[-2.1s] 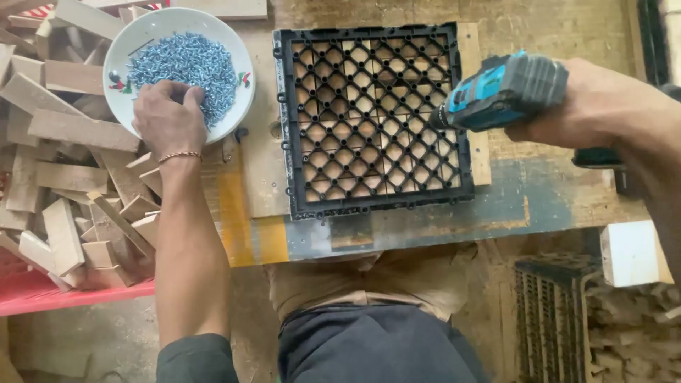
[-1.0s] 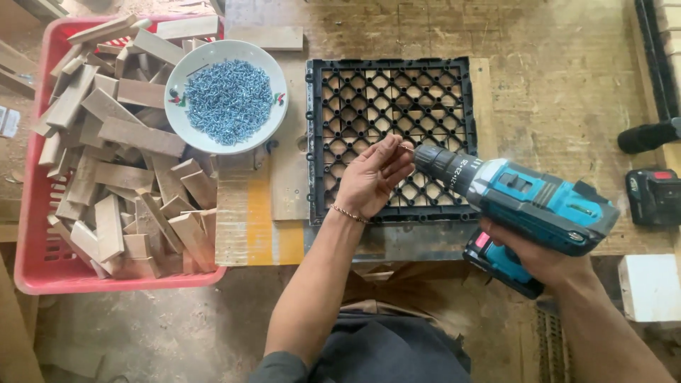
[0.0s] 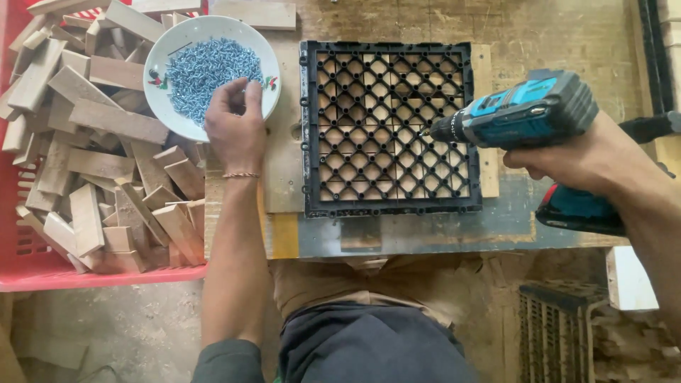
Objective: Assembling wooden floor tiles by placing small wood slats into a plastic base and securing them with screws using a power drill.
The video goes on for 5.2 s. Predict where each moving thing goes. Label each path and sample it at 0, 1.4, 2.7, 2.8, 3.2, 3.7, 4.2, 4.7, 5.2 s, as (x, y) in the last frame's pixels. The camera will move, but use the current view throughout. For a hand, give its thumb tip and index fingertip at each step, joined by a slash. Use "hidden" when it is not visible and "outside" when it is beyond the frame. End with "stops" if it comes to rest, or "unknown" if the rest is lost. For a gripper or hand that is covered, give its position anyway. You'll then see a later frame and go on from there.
teal cordless drill: (521, 115) (550, 154) (524, 85) (519, 80) (495, 57) (488, 68) (534, 140) (528, 153) (515, 47)
small silver screw: hidden hidden hidden hidden hidden hidden (410, 104) (408, 100) (413, 86)
left hand: (255, 84)/(248, 82) (329, 101)/(323, 92) (269, 80)/(265, 86) (244, 84)/(235, 86) (241, 97)/(236, 102) (315, 91)/(317, 82) (402, 90)/(407, 98) (399, 92)/(407, 97) (254, 67)/(245, 63)
right hand: (507, 158)/(514, 158) (504, 186)/(528, 143) (509, 133)/(514, 124) (506, 125)/(518, 132) (501, 103)/(504, 95) (495, 111)/(492, 88) (490, 168)/(503, 174) (502, 178)/(518, 117) (499, 98)/(506, 97)

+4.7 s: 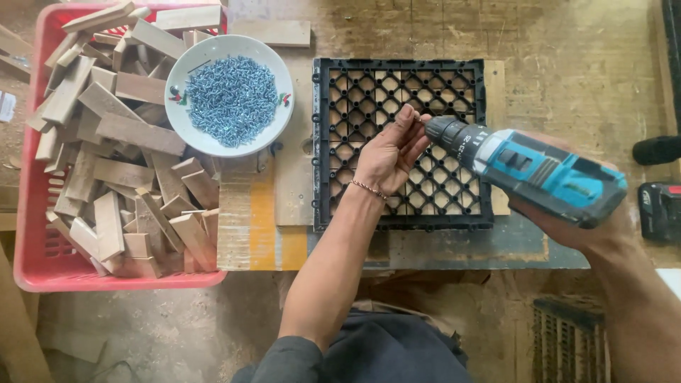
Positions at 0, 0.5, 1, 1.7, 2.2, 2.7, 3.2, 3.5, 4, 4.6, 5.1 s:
teal cordless drill: (537, 176) (525, 70) (505, 45) (479, 37) (525, 144) (522, 173) (537, 100) (502, 76) (443, 61) (441, 84) (515, 190)
small silver screw: (417, 118) (422, 105) (408, 91) hidden hidden hidden hidden hidden hidden hidden hidden
small silver screw: hidden hidden hidden hidden hidden (396, 130) (402, 112) (390, 113) hidden hidden hidden
left hand: (408, 110)/(416, 115) (266, 86)/(259, 82) (255, 106)/(241, 97) (232, 100)/(229, 107) (379, 127)/(379, 119) (383, 119)/(392, 126) (343, 103)/(359, 109) (242, 103)/(230, 100) (256, 118)/(246, 109) (252, 107)/(244, 105) (365, 133)/(374, 138)
right hand: (510, 200)/(527, 140) (509, 119)/(515, 119) (492, 98)/(501, 99) (490, 85)/(496, 70) (478, 177)/(496, 142) (476, 198)/(491, 184) (501, 147)/(518, 158) (484, 127)/(486, 119) (445, 111)/(453, 89) (455, 124)/(458, 101) (470, 217)/(484, 178)

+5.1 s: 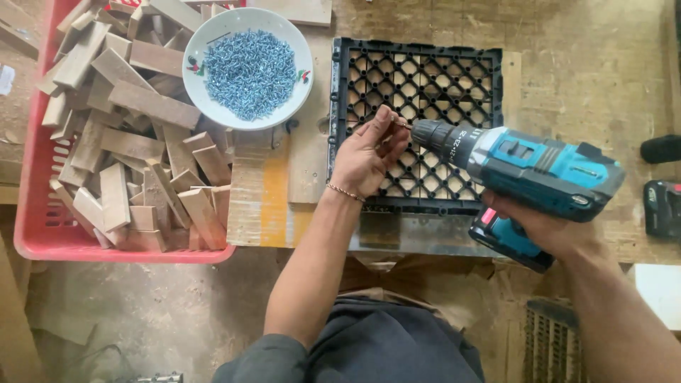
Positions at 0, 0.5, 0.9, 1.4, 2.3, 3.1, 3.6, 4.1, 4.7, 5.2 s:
teal cordless drill: (534, 172) (526, 174) (500, 70) (451, 51) (450, 100) (526, 190) (535, 189) (502, 98) (525, 101) (546, 159)
small silver screw: (399, 122) (396, 123) (383, 96) (368, 99) hidden hidden hidden hidden hidden hidden
left hand: (385, 111)/(393, 118) (386, 117)/(393, 123) (326, 86)/(325, 87) (293, 88)/(273, 74) (275, 74)/(275, 79) (383, 128)/(391, 127) (394, 136)/(406, 146) (288, 86)/(270, 78) (281, 74)/(277, 79) (376, 101)/(386, 111)
right hand: (487, 198)/(503, 161) (502, 200)/(512, 150) (482, 127)/(488, 116) (447, 101)/(451, 91) (446, 143)/(448, 97) (477, 209)/(486, 213) (511, 223)/(511, 151) (486, 145)/(501, 149) (489, 145)/(500, 92) (490, 188)/(500, 185)

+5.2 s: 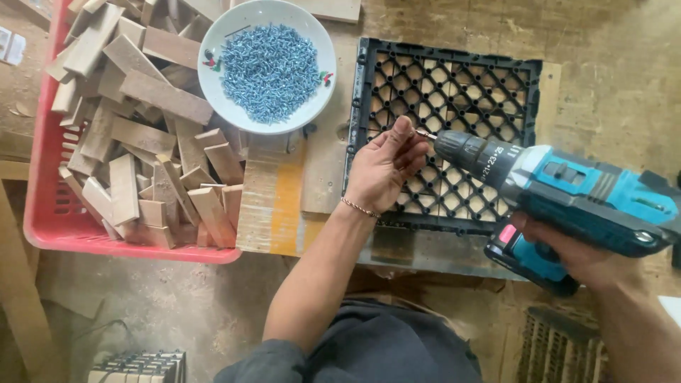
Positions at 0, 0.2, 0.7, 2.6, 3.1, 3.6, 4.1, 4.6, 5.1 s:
teal cordless drill: (580, 197) (585, 208) (580, 208) (593, 209) (567, 163) (516, 121) (491, 114) (612, 186) (612, 245)
small silver screw: (418, 131) (425, 141) (432, 144) hidden hidden hidden hidden hidden hidden
left hand: (404, 122)/(412, 131) (415, 127)/(424, 140) (402, 129)/(420, 152) (420, 135)/(426, 144) (418, 159)/(393, 128) (431, 183)/(384, 118) (431, 183)/(389, 120) (446, 158)/(433, 156) (447, 151)/(444, 155)
right hand: (516, 220)/(527, 217) (519, 227)/(530, 227) (547, 242)/(557, 165) (532, 232)/(540, 201) (532, 208)/(537, 150) (501, 169)/(486, 116) (496, 153)/(492, 127) (566, 219)/(606, 164) (560, 263)/(588, 222)

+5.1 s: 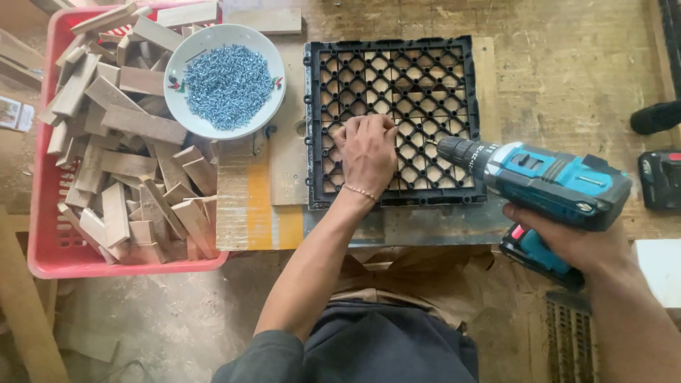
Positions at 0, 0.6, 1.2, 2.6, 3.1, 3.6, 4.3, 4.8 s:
teal cordless drill: (550, 183) (521, 184) (552, 213) (523, 169) (463, 139) (442, 121) (552, 147) (569, 123)
small silver screw: hidden hidden hidden (392, 144) (378, 162) hidden hidden hidden
left hand: (392, 128)/(390, 132) (396, 154)/(407, 150) (418, 151)/(411, 155) (366, 161)/(369, 143) (391, 194)/(346, 126) (393, 195)/(346, 128) (381, 219)/(358, 146) (362, 216)/(353, 155)
right hand: (506, 209)/(528, 169) (494, 213)/(517, 174) (515, 234)/(551, 204) (492, 205)/(508, 156) (463, 185)/(450, 145) (462, 163)/(451, 128) (523, 185)/(539, 144) (561, 155)/(584, 103)

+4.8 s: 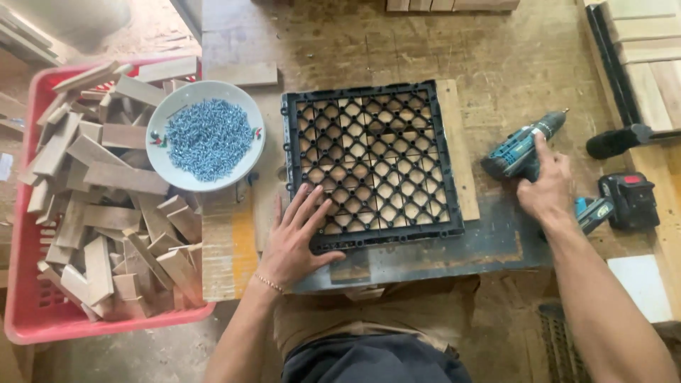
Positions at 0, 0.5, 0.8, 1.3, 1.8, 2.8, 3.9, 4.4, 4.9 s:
wooden slat floor tile with black plastic grid base: (370, 165) (364, 162) (365, 163) (385, 41) (369, 5) (365, 59) (359, 69) (361, 75) (365, 74)
left hand: (344, 253)/(332, 197) (313, 255)/(323, 188) (300, 253)/(323, 186) (274, 38)/(262, 0) (303, 56)/(269, 21) (273, 86)/(274, 90) (245, 100)/(261, 97) (269, 116)/(275, 115) (284, 132)/(283, 106)
right hand: (525, 182)/(539, 134) (425, 243)/(398, 183) (442, 237)/(400, 180) (492, 15)/outside (410, 65)/(435, 29) (470, 100)/(454, 76) (476, 104)/(463, 93) (465, 125)/(464, 103) (455, 185)/(477, 129)

